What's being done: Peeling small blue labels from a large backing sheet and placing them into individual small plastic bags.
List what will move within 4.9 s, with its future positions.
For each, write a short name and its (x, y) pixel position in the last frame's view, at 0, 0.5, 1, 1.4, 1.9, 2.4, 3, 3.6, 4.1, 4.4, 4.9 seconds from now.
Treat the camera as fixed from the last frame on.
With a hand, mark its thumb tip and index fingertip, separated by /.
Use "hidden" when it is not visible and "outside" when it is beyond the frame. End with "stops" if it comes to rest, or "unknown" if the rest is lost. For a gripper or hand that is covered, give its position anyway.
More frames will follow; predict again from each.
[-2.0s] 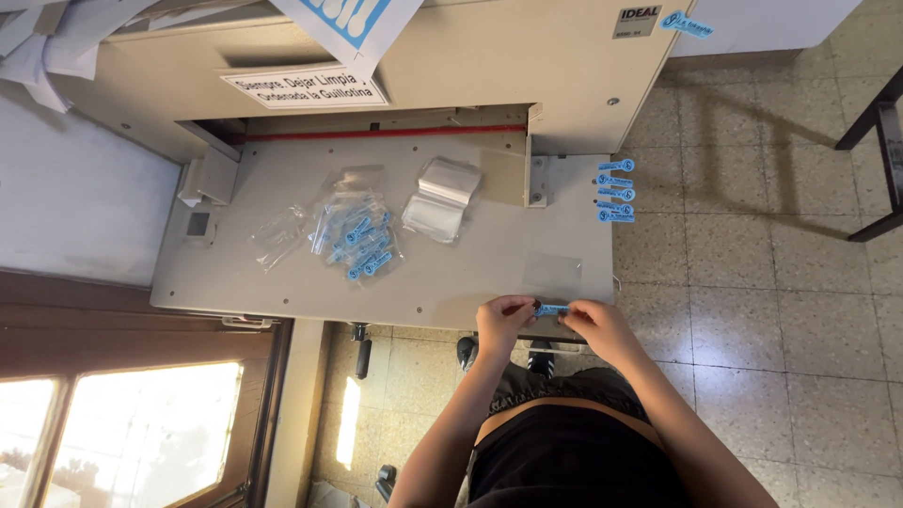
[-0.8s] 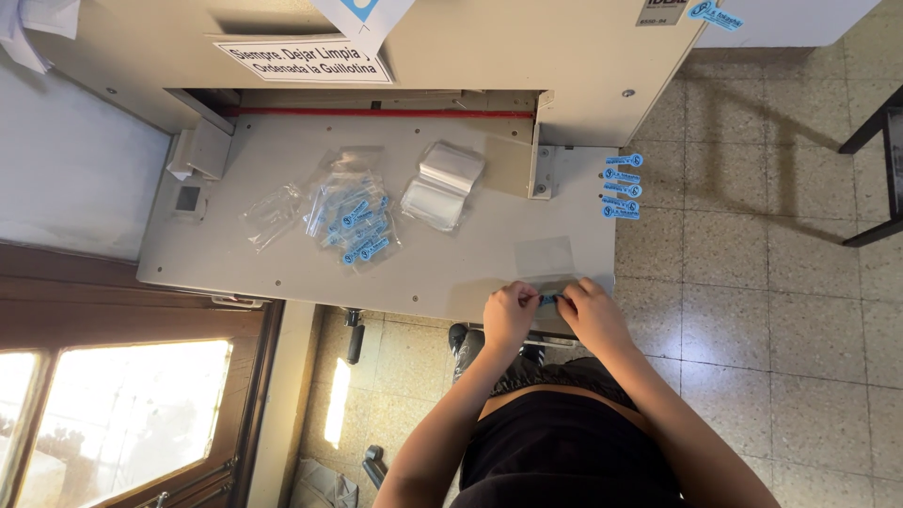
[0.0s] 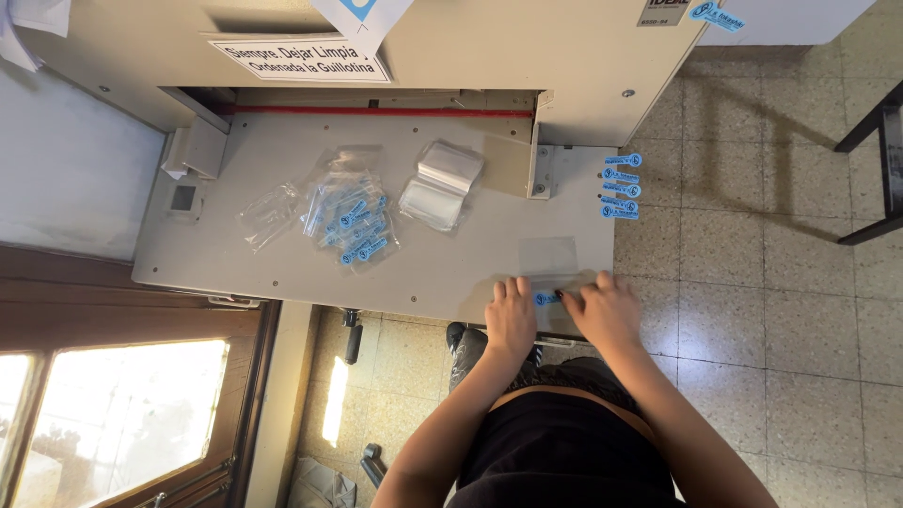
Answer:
small blue label: (547, 298) (542, 321) (314, 202) (317, 140) stops
small clear plastic bag: (549, 272) (533, 291) (317, 199) (317, 140) stops
small blue label: (717, 16) (717, 16) (709, 19) (635, 216) (587, 293) (603, 261) (576, 262) (535, 289) stops
small clear plastic bag: hidden hidden hidden (422, 199) (454, 201) (522, 268) (529, 260) (537, 265) stops
left hand: (525, 302)/(521, 292) (537, 333)/(539, 324) (307, 238)/(309, 222) (450, 235)/(426, 196) (454, 218)/(452, 223) (527, 283)/(528, 273) (548, 274)/(537, 241) (520, 294)/(516, 296) (522, 298)/(514, 302) (522, 297)/(514, 300) (514, 301)/(508, 284)
right hand: (564, 295)/(588, 305) (634, 238)/(643, 249) (724, 37)/(738, 34) (634, 234)/(639, 250) (586, 308)/(589, 304) (575, 301)/(601, 274) (587, 272)/(590, 268) (551, 294)/(554, 300) (545, 297)/(556, 300) (545, 297)/(556, 302) (561, 294)/(583, 300)

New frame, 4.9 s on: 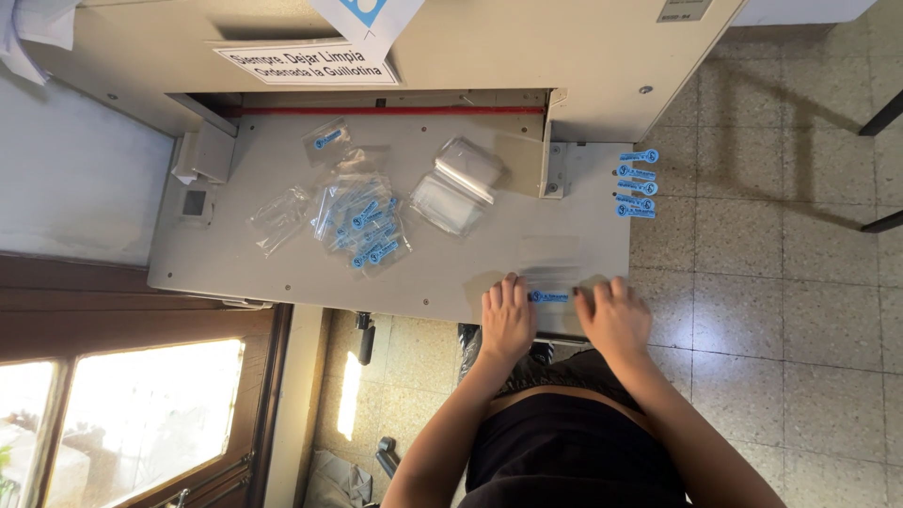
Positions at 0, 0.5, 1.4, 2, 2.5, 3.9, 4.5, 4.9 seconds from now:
small clear plastic bag: (549, 270) (524, 297) hidden hidden hidden hidden hidden hidden
small blue label: (635, 212) (635, 212) (635, 212) (629, 215) (649, 254) (606, 261) (564, 306) (556, 310)
small clear plastic bag: hidden hidden (430, 197) (434, 197) (442, 205) (532, 261) (552, 281) (551, 281)
left hand: (528, 303)/(522, 286) (500, 318)/(503, 309) (469, 240)/(454, 203) (472, 227)/(458, 195) (458, 224)/(460, 215) (550, 278)/(543, 247) (547, 307)/(545, 317) (537, 314)/(537, 322)
right hand: (577, 296)/(599, 302) (647, 215)/(652, 220) (655, 220)/(665, 231) (652, 220)/(658, 227) (649, 285)/(662, 272) (589, 306)/(602, 274) (582, 310)/(579, 313) (570, 312)/(584, 309)

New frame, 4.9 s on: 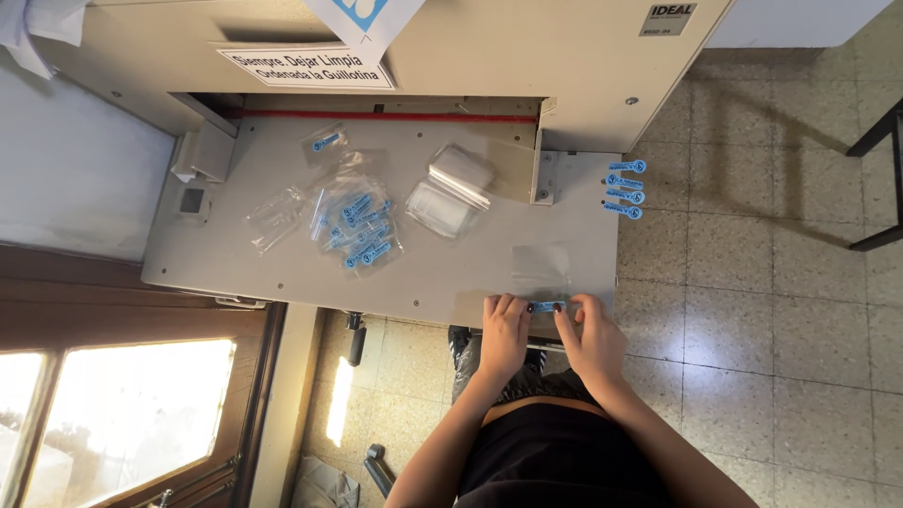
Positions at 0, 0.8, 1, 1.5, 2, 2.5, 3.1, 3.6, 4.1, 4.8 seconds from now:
small blue label: (546, 306) (543, 311) (543, 313) (543, 314) (532, 312) (514, 345) hidden hidden hidden hidden
small clear plastic bag: (542, 278) (539, 279) (539, 279) (540, 279) (527, 280) (512, 307) (345, 208) hidden hidden hidden
small blue label: (624, 210) (624, 210) (624, 210) (624, 210) (624, 210) (624, 210) (652, 208) (607, 287) (610, 285) (591, 296)
small clear plastic bag: hidden hidden hidden hidden hidden hidden hidden (441, 198) (475, 200) (529, 268)
left hand: (528, 310)/(527, 318) (526, 318)/(519, 322) (528, 317)/(521, 321) (528, 316)/(520, 317) (525, 319)/(507, 306) (500, 343)/(504, 335) (363, 238)/(344, 211) (469, 212)/(471, 198) (489, 229)/(495, 218) (549, 295)/(556, 276)
right hand: (559, 307)/(574, 306) (560, 315)/(563, 319) (561, 314)/(563, 319) (558, 313)/(563, 322) (581, 308)/(586, 324) (634, 216)/(642, 227) (648, 225)/(655, 226) (601, 306)/(608, 297) (608, 306)/(614, 294) (586, 317)/(587, 295)

